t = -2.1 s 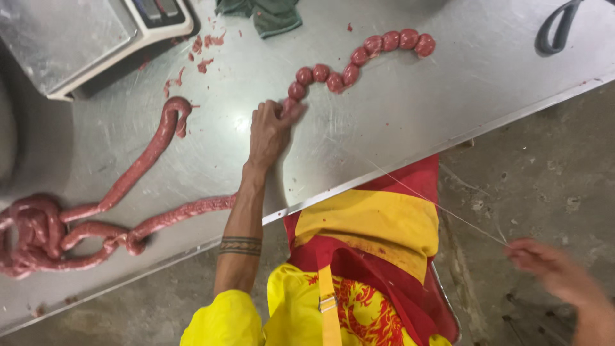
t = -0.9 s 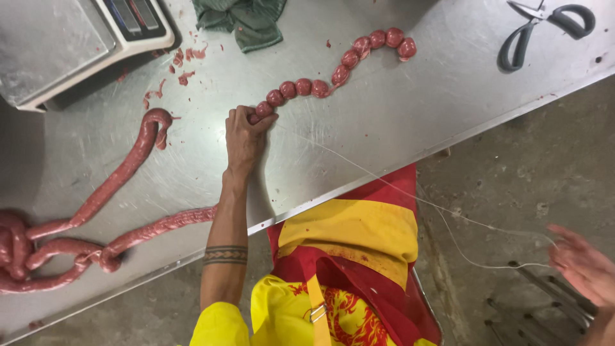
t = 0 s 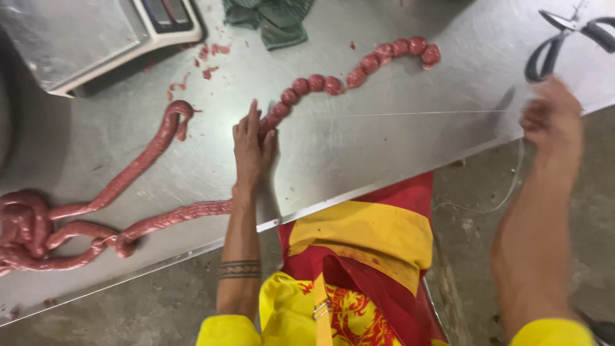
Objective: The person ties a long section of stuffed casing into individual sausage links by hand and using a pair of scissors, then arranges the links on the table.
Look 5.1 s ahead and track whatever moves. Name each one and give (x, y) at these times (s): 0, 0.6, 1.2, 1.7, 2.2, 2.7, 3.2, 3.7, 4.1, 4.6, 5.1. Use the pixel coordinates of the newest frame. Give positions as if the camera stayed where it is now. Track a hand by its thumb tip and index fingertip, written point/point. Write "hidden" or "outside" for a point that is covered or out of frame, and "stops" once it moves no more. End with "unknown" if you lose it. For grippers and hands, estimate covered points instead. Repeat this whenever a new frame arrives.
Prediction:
chain of tied sausage links: (344, 86) (340, 85) (348, 88) (341, 88) (364, 71) (333, 94) (334, 118) (338, 114) (335, 104) stops
long stuffed sausage casing: (183, 213) (181, 214) (188, 206) (173, 215) (177, 212) (171, 208) (176, 216) (185, 207) (173, 214) (171, 213) (175, 218)
scissors: (569, 34) (569, 34) (569, 34) (569, 34) (569, 34) (569, 34) (569, 34) (562, 40) (393, 163) (282, 160) (495, 95)
white string: (432, 112) (348, 178) (494, 295) (421, 174) (446, 120) (449, 199) (498, 195) (448, 170) (330, 175) (298, 211) (298, 211)
left hand: (273, 136)/(263, 106) (263, 129)/(257, 123) (284, 131)/(283, 125) (272, 133)/(273, 119) (276, 141)/(278, 136) (267, 127)/(268, 130) (275, 136)/(269, 141) (267, 139)/(263, 132) (264, 137)/(260, 136) (259, 145)/(257, 144) (316, 122)/(302, 89)
right hand: (546, 86)/(544, 96) (405, 218)/(393, 192) (525, 296)/(525, 277) (552, 233)/(574, 225) (325, 109)/(326, 84) (492, 269)/(481, 260) (569, 208)/(570, 211) (534, 67)/(570, 55) (402, 156)/(387, 159) (287, 161)/(296, 170) (495, 105)/(523, 99)

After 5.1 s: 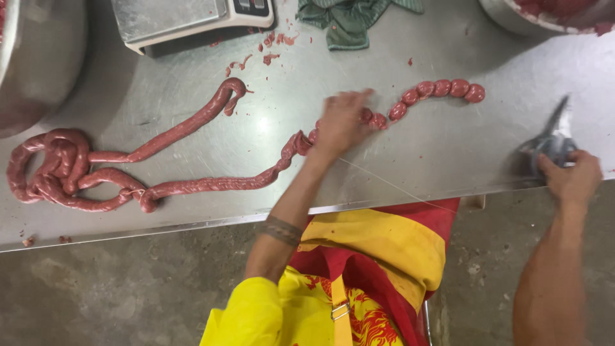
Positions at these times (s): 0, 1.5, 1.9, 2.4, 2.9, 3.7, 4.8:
long stuffed sausage casing: (216, 184) (178, 192) (188, 138) (199, 137) (199, 146) (199, 135) (238, 129)
scissors: (553, 142) hidden hidden hidden hidden hidden outside
white string: (394, 185) (414, 133) (422, 129) (436, 129) (448, 129) stops
torn scrap of sausage casing: hidden (295, 142) (297, 143) (298, 150) (309, 134) (298, 143) hidden
left hand: (370, 128)/(366, 94) (237, 155)/(239, 155) (268, 114)/(255, 131) (258, 133)/(273, 132) (279, 149)/(286, 145) (282, 158)/(281, 152) outside
right hand: (540, 155)/(570, 156) (469, 119)/(481, 111) (468, 122)/(475, 117) (460, 119)/(468, 108) (260, 127)/(257, 125) (251, 83)/(250, 54) (516, 158)/(516, 153)

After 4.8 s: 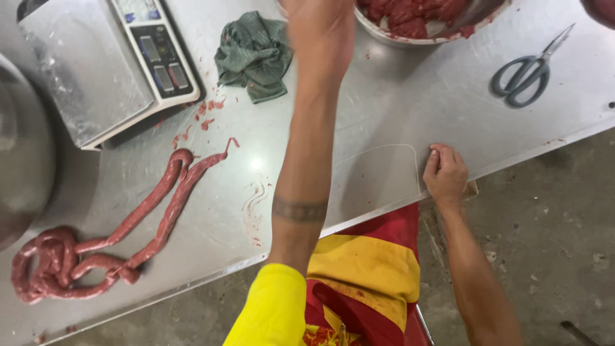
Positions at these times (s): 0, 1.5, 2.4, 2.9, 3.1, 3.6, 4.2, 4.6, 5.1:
long stuffed sausage casing: (175, 207) (175, 207) (180, 213) (173, 210) (184, 196) (200, 195) (209, 191) (214, 142) (256, 153)
coiled stuffed sausage casing: (53, 261) (53, 261) (53, 261) (53, 261) (53, 261) (81, 265) (29, 317) outside (78, 270)
left hand: (326, 3)/outside (284, 27)/(275, 3) (191, 216)/(183, 221) (217, 155)/(219, 153) (234, 151)/(228, 137) (123, 261)/(103, 282) outside outside (119, 255)/(92, 255)
right hand: (437, 151)/(435, 146) (445, 149)/(442, 145) (431, 138)/(429, 134) (436, 142)/(432, 138) (433, 138)/(428, 133) (296, 162)/(304, 150) (270, 132)/(269, 121) (285, 113)/(285, 104) (315, 97)/(317, 88)

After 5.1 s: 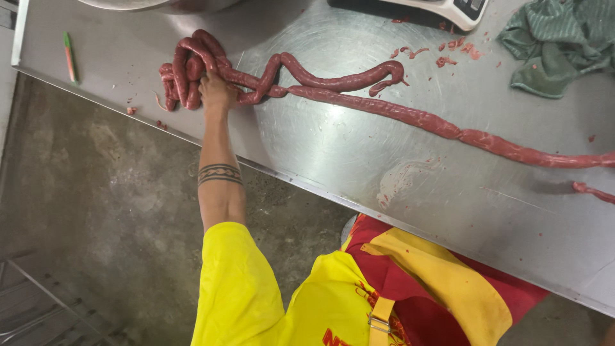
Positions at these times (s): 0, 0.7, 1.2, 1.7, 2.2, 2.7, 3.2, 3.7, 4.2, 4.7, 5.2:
long stuffed sausage casing: (442, 127) (440, 125) (428, 122) (420, 122) (437, 123) (389, 180) (401, 116) (401, 136) (402, 135) (410, 127) (403, 140)
coiled stuffed sausage casing: (195, 69) (197, 60) (203, 65) (212, 61) (205, 75) stops
left hand: (235, 89)/(215, 67) (171, 23)/(175, 25) (286, 39)/(284, 3) (193, 39)/(193, 25) (355, 117)/(352, 88) (304, 137)/(299, 143) (366, 135)/(358, 116) (387, 154)/(374, 127) (366, 157)/(364, 151) (413, 159)/(396, 117) (426, 150)/(430, 148)
right hand: (576, 141)/(589, 136) (582, 149)/(594, 145) (585, 175)/(597, 173) (589, 181)/(605, 181) (600, 191)/outside (601, 172)/(610, 157) (595, 161)/(608, 150) (585, 152)/(596, 138) (348, 147)/(356, 117) (484, 127)/(481, 113) (434, 129)/(439, 134)

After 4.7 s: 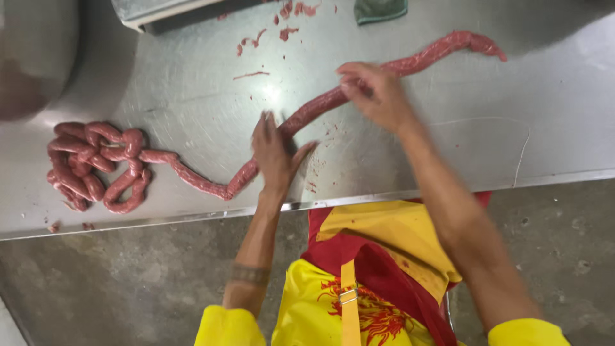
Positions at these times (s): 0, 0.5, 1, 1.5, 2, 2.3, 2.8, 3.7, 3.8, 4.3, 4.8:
long stuffed sausage casing: (307, 113) (311, 126) (325, 124) (327, 118) (325, 118) (296, 104) (279, 93) (282, 107) (281, 103) (274, 94) (259, 96)
white string: (495, 119) (495, 119) (495, 119) (495, 119) (495, 119) (495, 119) (495, 119) (495, 119) (459, 146) (480, 163) (387, 179)
left hand: (316, 147)/(277, 120) (318, 135)/(318, 133) (314, 137)/(311, 138) (308, 144)/(304, 144) (286, 146)/(283, 145) (247, 122)/(243, 120) (237, 113)/(219, 90) (389, 138)/(401, 103) (370, 126)/(370, 126) (383, 141)/(381, 144) (366, 160)/(365, 162)
right hand: (343, 94)/(337, 81) (306, 118)/(317, 117) (332, 124)/(342, 114) (345, 86)/(366, 96) (372, 70)/(395, 85) (375, 69)/(389, 74) (389, 111)/(407, 73) (398, 151)/(393, 149) (394, 155)/(390, 151) (418, 157)/(432, 131) (415, 202)/(407, 199)

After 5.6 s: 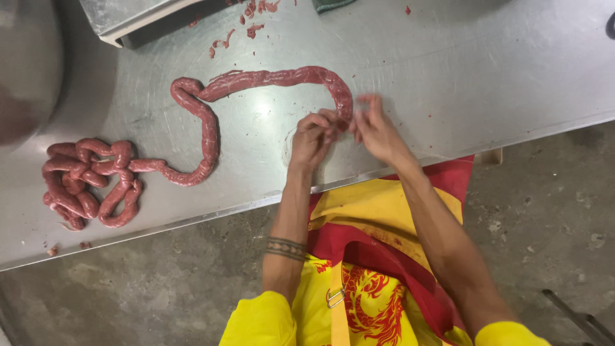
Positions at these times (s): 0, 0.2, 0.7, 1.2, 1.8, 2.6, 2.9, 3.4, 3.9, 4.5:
long stuffed sausage casing: (229, 84) (227, 77) (235, 82) (236, 78) (230, 79) (231, 79) (231, 80) (226, 77) (231, 81) (237, 72)
white string: (351, 125) (348, 150) (381, 140) (379, 132) (380, 135) (383, 146) (369, 164) (426, 167) (378, 141) (395, 149)
left hand: (341, 124)/(343, 126) (340, 126)/(329, 123) (340, 132)/(343, 136) (307, 133)/(307, 115) (337, 122)/(336, 122) (328, 128)/(328, 135) (321, 147)/(318, 127) (326, 144)/(309, 132) (335, 142)/(336, 143) (334, 141)/(336, 143)
right hand: (356, 116)/(354, 105) (365, 160)/(355, 155) (422, 154)/(412, 156) (414, 163)/(404, 160) (430, 136)/(425, 126) (440, 161)/(431, 142) (420, 173)/(408, 164) (341, 170)/(332, 151) (429, 147)/(416, 139) (446, 155)/(438, 148)

